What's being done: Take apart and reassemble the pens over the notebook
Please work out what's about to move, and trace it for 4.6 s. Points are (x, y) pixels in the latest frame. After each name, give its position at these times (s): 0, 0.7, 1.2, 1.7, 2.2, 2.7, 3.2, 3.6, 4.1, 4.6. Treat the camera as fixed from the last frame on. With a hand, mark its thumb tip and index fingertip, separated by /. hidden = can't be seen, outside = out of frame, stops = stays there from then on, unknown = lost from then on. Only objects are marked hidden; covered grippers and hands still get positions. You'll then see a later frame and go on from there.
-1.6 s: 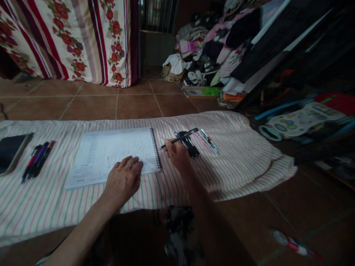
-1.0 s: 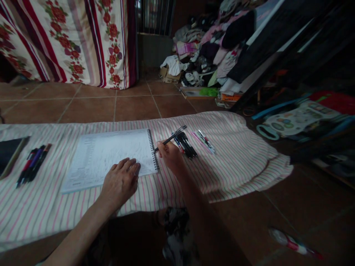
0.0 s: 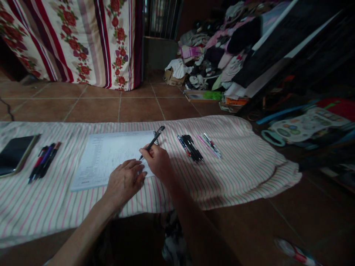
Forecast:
black pen: (153, 142) (145, 140) (140, 145) (134, 148) (135, 150) (136, 151) (134, 151) (131, 156) (113, 148) (118, 152)
left hand: (143, 172)/(144, 168) (133, 160)/(133, 154) (123, 156)/(125, 154) (127, 158)/(127, 152) (128, 160)/(129, 158) (129, 160)/(131, 161) (133, 159)/(136, 166) (136, 157)/(139, 161) (114, 146)/(119, 145) (115, 145)/(119, 141)
right hand: (141, 149)/(142, 152) (132, 148)/(134, 153) (128, 149)/(128, 150) (138, 141)/(134, 145) (142, 140)/(136, 143) (141, 139)/(136, 142) (140, 139)/(136, 137) (135, 140)/(132, 142) (121, 148)/(119, 158) (117, 155)/(119, 164)

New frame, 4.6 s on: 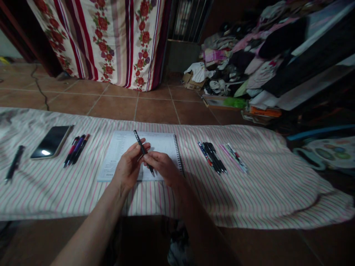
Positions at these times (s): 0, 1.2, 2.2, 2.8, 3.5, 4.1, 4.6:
black pen: (144, 152) (138, 161) (142, 159) (140, 160) (156, 146) (160, 146) (162, 146)
left hand: (142, 145)/(144, 141) (137, 143)/(138, 145) (134, 142)/(141, 140) (136, 140)/(137, 140) (145, 149)/(148, 152) (154, 152)/(154, 157) (155, 154)/(155, 159)
right hand: (144, 155)/(143, 164) (135, 160)/(138, 172) (139, 155)/(139, 167) (137, 155)/(138, 169) (156, 143)/(148, 145) (159, 144)/(155, 143) (162, 143)/(157, 143)

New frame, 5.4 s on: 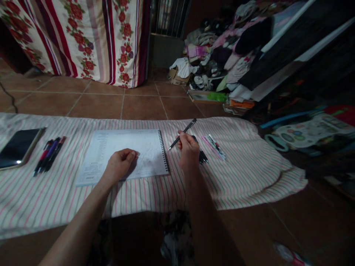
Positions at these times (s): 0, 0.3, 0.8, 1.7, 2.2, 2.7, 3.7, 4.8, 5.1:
black pen: (183, 134) (177, 138) (178, 138) (175, 139) (177, 139) (202, 135) (202, 147) stops
right hand: (180, 133)/(177, 133) (174, 136)/(172, 141) (173, 138)/(171, 140) (171, 140)/(169, 143) (173, 140)/(170, 142) (196, 134)/(193, 132) (208, 151)/(209, 150) (214, 149)/(208, 144) (196, 142)/(192, 138)

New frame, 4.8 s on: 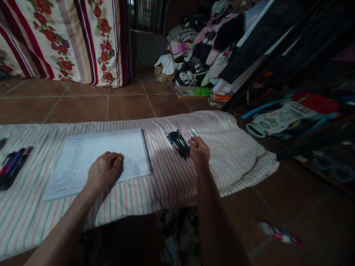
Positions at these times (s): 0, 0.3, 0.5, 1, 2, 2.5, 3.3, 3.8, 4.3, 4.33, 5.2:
dark pen with pink top: (18, 167) (18, 167) (18, 167) (18, 167) (18, 167) (23, 160) (47, 158) (91, 152) (109, 152) (109, 152) (105, 163)
left hand: (119, 158)/(121, 159) (119, 158)/(120, 159) (119, 157)/(121, 159) (116, 158)/(120, 160) (55, 163)/(59, 161) (29, 165)/(32, 162) (44, 163)/(41, 152) (87, 157)/(91, 147) (103, 159)/(110, 150) (104, 159)/(111, 151) (105, 154)/(112, 156)
right hand: (195, 143)/(190, 139) (177, 138)/(173, 134) (148, 141)/(144, 138) (126, 147)/(123, 145) (117, 149)/(114, 148) (117, 149)/(114, 147) (117, 149)/(114, 148) (114, 147)/(111, 147) (111, 141)/(113, 149) stops

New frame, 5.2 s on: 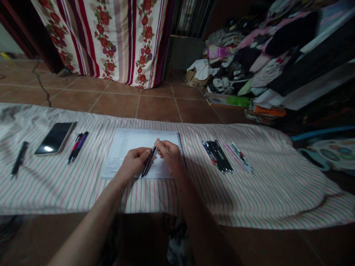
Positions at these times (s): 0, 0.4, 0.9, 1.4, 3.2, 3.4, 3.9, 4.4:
dark pen with pink top: (149, 159) (149, 159) (152, 151) stops
right hand: (157, 139)/(154, 147) (158, 139)/(156, 147) (157, 140)/(155, 147) (157, 141)/(155, 148) (159, 144)/(156, 143) (160, 141)/(159, 137) (159, 144)/(158, 146) (158, 142)/(157, 145)

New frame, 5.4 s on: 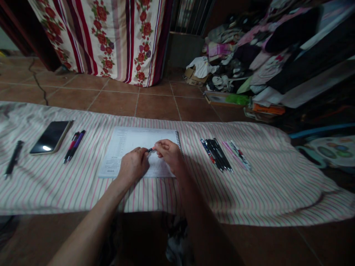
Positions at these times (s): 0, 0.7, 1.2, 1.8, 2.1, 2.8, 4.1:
left hand: (146, 154)/(147, 155) (146, 153)/(147, 154) (146, 153)/(147, 154) (146, 154)/(147, 154) (146, 154)/(147, 155) (146, 154)/(146, 155) (154, 155)/(154, 155)
right hand: (155, 144)/(156, 146) (157, 142)/(158, 145) (156, 141)/(157, 144) (157, 143)/(157, 139) (158, 143)/(157, 146) (163, 140)/(161, 140) (170, 147)/(170, 145)

